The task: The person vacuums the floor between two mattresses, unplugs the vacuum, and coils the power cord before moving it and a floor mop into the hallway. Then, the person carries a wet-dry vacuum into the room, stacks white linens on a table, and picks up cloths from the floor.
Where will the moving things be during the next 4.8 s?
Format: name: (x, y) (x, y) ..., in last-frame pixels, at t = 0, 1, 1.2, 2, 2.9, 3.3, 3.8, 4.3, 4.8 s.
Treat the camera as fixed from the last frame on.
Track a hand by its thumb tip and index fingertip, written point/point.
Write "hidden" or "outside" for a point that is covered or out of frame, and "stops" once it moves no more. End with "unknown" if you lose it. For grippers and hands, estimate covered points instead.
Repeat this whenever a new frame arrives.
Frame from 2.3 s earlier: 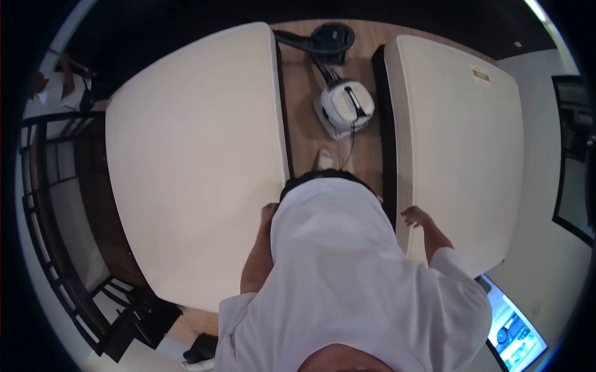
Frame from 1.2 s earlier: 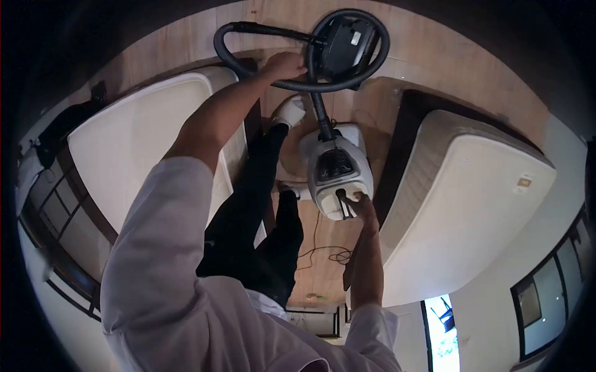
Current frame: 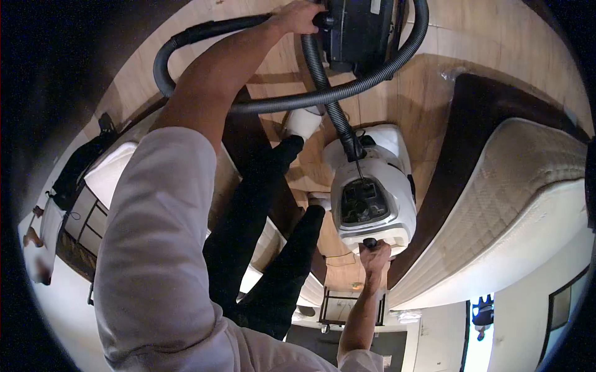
white canister vacuum cleaner: (371, 193) (384, 216) (395, 230) (393, 248) (367, 269) (367, 269) (359, 239) (360, 247) (368, 266)
black vacuum floor head with hose: (361, 33) outside (421, 166) (412, 328) outside (387, 331) (393, 333) (390, 329) (384, 337)
left hand: (318, 14)/(316, 1) (219, 214)/(231, 115) (267, 351)/(265, 322) outside outside (334, 371)/(355, 368) outside (347, 369)/(369, 367) outside/(360, 371)
right hand: (359, 242)/(369, 245) (369, 258)/(373, 253) (380, 264)/(383, 259) (384, 267)/(384, 263) (397, 276)/(399, 274) (390, 281)/(380, 273) (390, 259)/(387, 250) (392, 269)/(384, 255) (372, 292)/(366, 288)

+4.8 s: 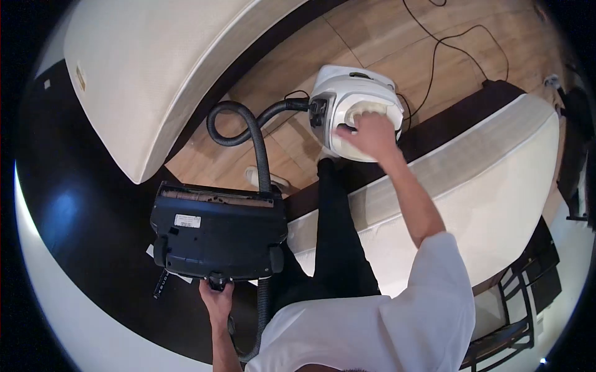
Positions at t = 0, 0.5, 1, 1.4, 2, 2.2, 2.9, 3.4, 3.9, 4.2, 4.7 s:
white canister vacuum cleaner: (356, 112) (363, 124) (365, 133) (346, 132) (335, 126) (335, 127) (335, 129) (330, 131) (328, 136) (339, 108) (367, 92)
black vacuum floor head with hose: (219, 232) (212, 234) (203, 221) (82, 178) (34, 141) hidden hidden hidden hidden hidden hidden
left hand: (230, 279)/(218, 267) (230, 282)/(208, 273) (219, 272)/(195, 260) (122, 234)/(115, 220) (33, 152)/(34, 138) unknown
right hand: (341, 131)/(362, 124) (358, 139)/(368, 134) (363, 143)/(373, 145) (344, 135)/(349, 142) (339, 130)/(339, 140) (339, 132)/(338, 142) (341, 132)/(341, 141) (327, 176)/(320, 173) (328, 157)/(329, 149) (342, 143)/(343, 137) (395, 121)/(397, 119)

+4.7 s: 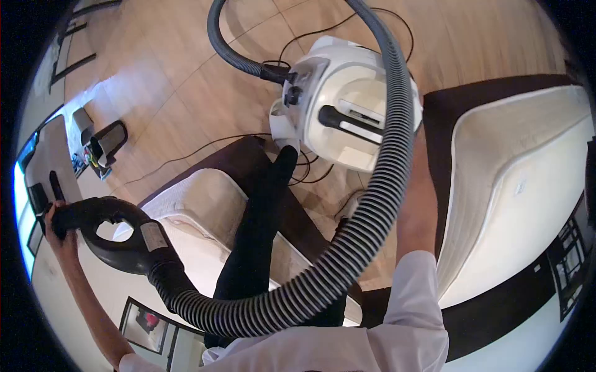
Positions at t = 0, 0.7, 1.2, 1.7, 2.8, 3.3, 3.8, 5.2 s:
white canister vacuum cleaner: (346, 104) (340, 91) (329, 76) (344, 90) stops
black vacuum floor head with hose: (50, 177) (65, 182) (121, 42) (151, 3) (164, 10) stops
left hand: (55, 210)/(54, 204) (67, 174)/(62, 166) (124, 25)/(123, 27) outside (118, 89)/(122, 91) unknown
right hand: (403, 84)/(401, 77) (419, 164)/(422, 157) (386, 117)/(405, 105) (393, 114)/(417, 120) outside unknown

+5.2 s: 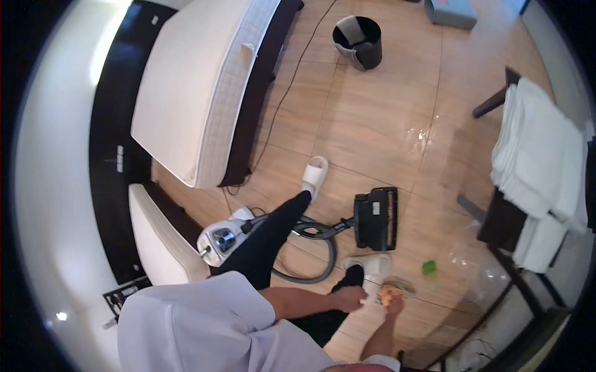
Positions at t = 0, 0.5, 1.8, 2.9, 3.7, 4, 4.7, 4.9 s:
black power cord: (284, 98) (284, 98) (284, 98) outside outside outside outside (283, 1)
grey rectangular waste bin: (451, 12) (451, 12) (451, 12) (461, 15) outside outside stops
left hand: (360, 302)/(362, 295) (180, 110)/(187, 116) outside outside outside outside outside outside
right hand: (391, 296)/(394, 293) (333, 286)/(329, 290) outside (457, 12)/(456, 15) outside outside outside outside

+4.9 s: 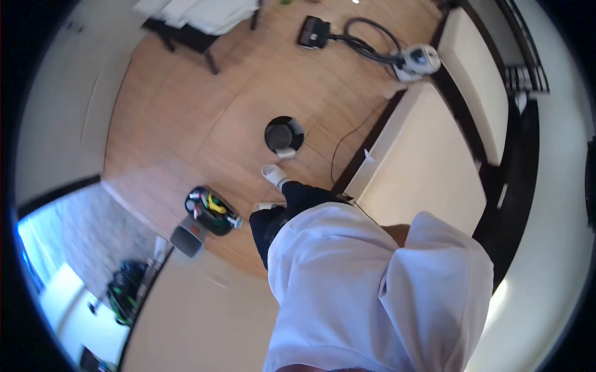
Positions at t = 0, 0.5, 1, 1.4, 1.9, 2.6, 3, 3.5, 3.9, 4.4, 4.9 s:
white canister vacuum cleaner: (416, 62) (416, 62) (416, 62) (416, 62) (416, 62) (416, 62) (416, 62) (418, 60) (419, 56) (419, 54) (424, 52)
black power cord: (337, 149) (364, 149) (364, 232) (473, 133) (498, 108) (485, 82) (484, 88) (476, 97) (446, 83) (442, 83) (431, 85)
left hand: (242, 280)/(249, 282) (220, 233)/(223, 237) (222, 219)/(218, 221) (443, 114)/(446, 95) (467, 94)/(464, 92) (478, 75)/(473, 73) (443, 49)/(444, 48) (436, 56)/(428, 55) (434, 53)/(427, 51) stops
right hand: (375, 223)/(378, 225) (337, 254)/(338, 254) (375, 203)/(368, 208) (490, 133)/(484, 142) (511, 105)/(505, 107) (498, 83)/(492, 83) (493, 94)/(492, 95) (473, 100)/(472, 101) (449, 86)/(448, 88) (448, 84)/(446, 87) (422, 78)/(422, 81)

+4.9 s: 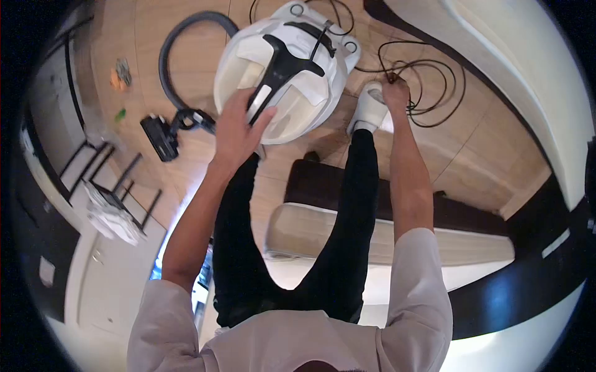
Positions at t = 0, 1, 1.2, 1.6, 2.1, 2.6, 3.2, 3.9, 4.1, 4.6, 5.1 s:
white canister vacuum cleaner: (284, 76) (296, 85) (293, 80) (282, 101) (263, 135) (225, 122) (233, 134) (248, 132) stops
black power cord: (421, 86) (360, 30) (262, 6) (285, 18) (374, 92) (352, 45) (426, 44) (404, 164) (351, 85) (322, 81) (495, 144)
left hand: (269, 104)/(256, 90) (265, 116)/(269, 111) (214, 129)/(216, 124) (237, 111)/(244, 104) (208, 113)/(223, 112) (209, 129)/(197, 114) (222, 123)/(211, 113) (299, 29)/(310, 26) (376, 158)/(372, 143) (233, 71)/(226, 56) (279, 71)/(282, 51)
right hand: (383, 75)/(390, 76) (325, 19)/(334, 17) (315, 45)/(323, 42) (318, 90)/(324, 90) (332, 113)/(334, 118) (320, 44)/(330, 39) (544, 178)/(506, 137) (472, 159)/(463, 165) (395, 63)/(369, 83) (426, 32)/(397, 37) unknown

